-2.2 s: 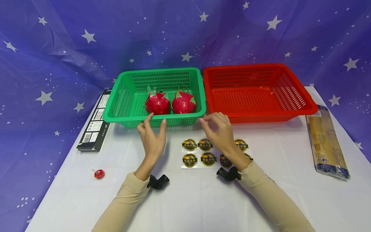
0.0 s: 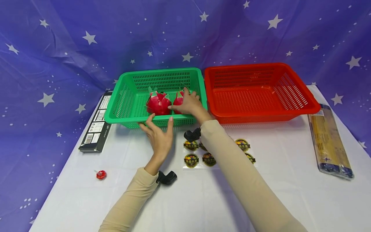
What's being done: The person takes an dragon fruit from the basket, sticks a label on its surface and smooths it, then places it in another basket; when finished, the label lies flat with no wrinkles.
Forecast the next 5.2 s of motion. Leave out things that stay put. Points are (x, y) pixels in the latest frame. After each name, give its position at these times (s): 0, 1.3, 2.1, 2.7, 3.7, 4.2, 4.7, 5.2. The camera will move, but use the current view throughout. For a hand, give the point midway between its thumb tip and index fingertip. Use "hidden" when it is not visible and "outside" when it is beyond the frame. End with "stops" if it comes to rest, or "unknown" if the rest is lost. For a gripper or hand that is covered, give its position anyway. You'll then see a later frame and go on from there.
pink dragon fruit with green tips: (181, 102) (180, 102) (180, 101) (180, 93) (183, 98) (190, 141) (198, 178) (199, 186)
right hand: (176, 96) (173, 99) (173, 100) (174, 89) (187, 92) (196, 141) (204, 179) (203, 188)

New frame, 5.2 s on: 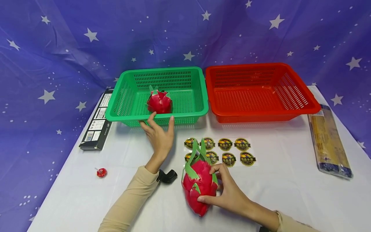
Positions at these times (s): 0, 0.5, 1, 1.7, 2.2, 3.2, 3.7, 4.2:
pink dragon fruit with green tips: (200, 184) (196, 186) (195, 184) (191, 180) stops
right hand: (204, 186) (198, 184) (200, 183) (204, 178) (211, 172) (234, 156) stops

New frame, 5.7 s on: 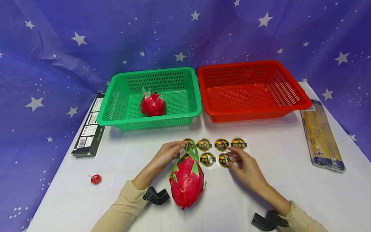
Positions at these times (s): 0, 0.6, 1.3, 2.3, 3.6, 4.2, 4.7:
round black and gold label: (225, 160) (226, 160) (226, 161) (225, 162) (227, 159) (224, 163) (218, 172)
left hand: (184, 145) (184, 145) (183, 146) (183, 145) (185, 145) (177, 146) (178, 160)
right hand: (228, 157) (229, 156) (227, 159) (226, 161) (229, 157) (225, 161) (221, 170)

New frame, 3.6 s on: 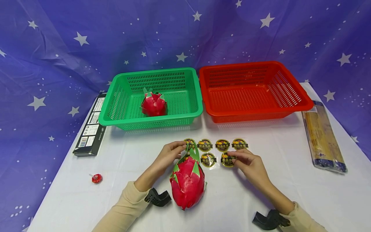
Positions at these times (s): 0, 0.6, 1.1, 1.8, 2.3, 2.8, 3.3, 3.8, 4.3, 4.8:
pink dragon fruit with green tips: (188, 182) (188, 182) (188, 182) (188, 184) (188, 184) (191, 169) (194, 167) (195, 166) (194, 164) (194, 163)
round black and gold label: (228, 160) (225, 163) (219, 172) (213, 185) (213, 186) (209, 185) (205, 181) (207, 179) (207, 175) (206, 172)
left hand: (185, 146) (178, 146) (179, 160) (185, 171) (184, 170) (187, 157) (191, 155) (192, 154) stops
right hand: (230, 158) (226, 162) (222, 170) (214, 183) (214, 185) (209, 183) (207, 178) (209, 173) (207, 169) (207, 164)

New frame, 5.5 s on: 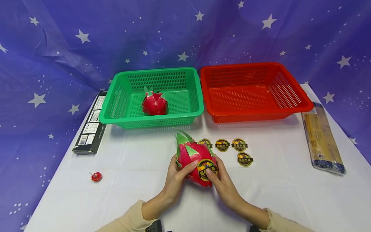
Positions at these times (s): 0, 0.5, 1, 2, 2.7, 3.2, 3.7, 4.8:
pink dragon fruit with green tips: (197, 163) (198, 167) (201, 167) (199, 166) (199, 166) (200, 166) (200, 166) (198, 171)
round black and gold label: (207, 169) (211, 176) (212, 178) (207, 177) (208, 177) (209, 176) (210, 177) (202, 183)

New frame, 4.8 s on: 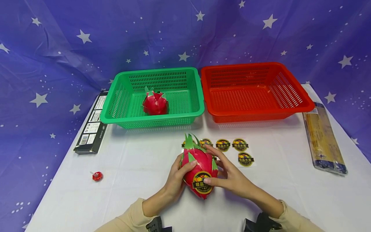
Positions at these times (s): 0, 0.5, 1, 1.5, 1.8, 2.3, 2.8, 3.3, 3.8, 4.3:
pink dragon fruit with green tips: (199, 171) (200, 173) (203, 174) (220, 170) (236, 163) (253, 119) (246, 88) (230, 88) (227, 98) (224, 102)
round black and gold label: (202, 182) (203, 185) (206, 184) (229, 178) (250, 171) (269, 127) (256, 92) (234, 89) (226, 96) (224, 105)
left hand: (194, 158) (195, 160) (197, 160) (200, 158) (193, 147) (211, 118) (218, 107) stops
right hand: (205, 163) (202, 170) (204, 168) (225, 162) (245, 154) (268, 113) (257, 81) (236, 80) (229, 89) (226, 97)

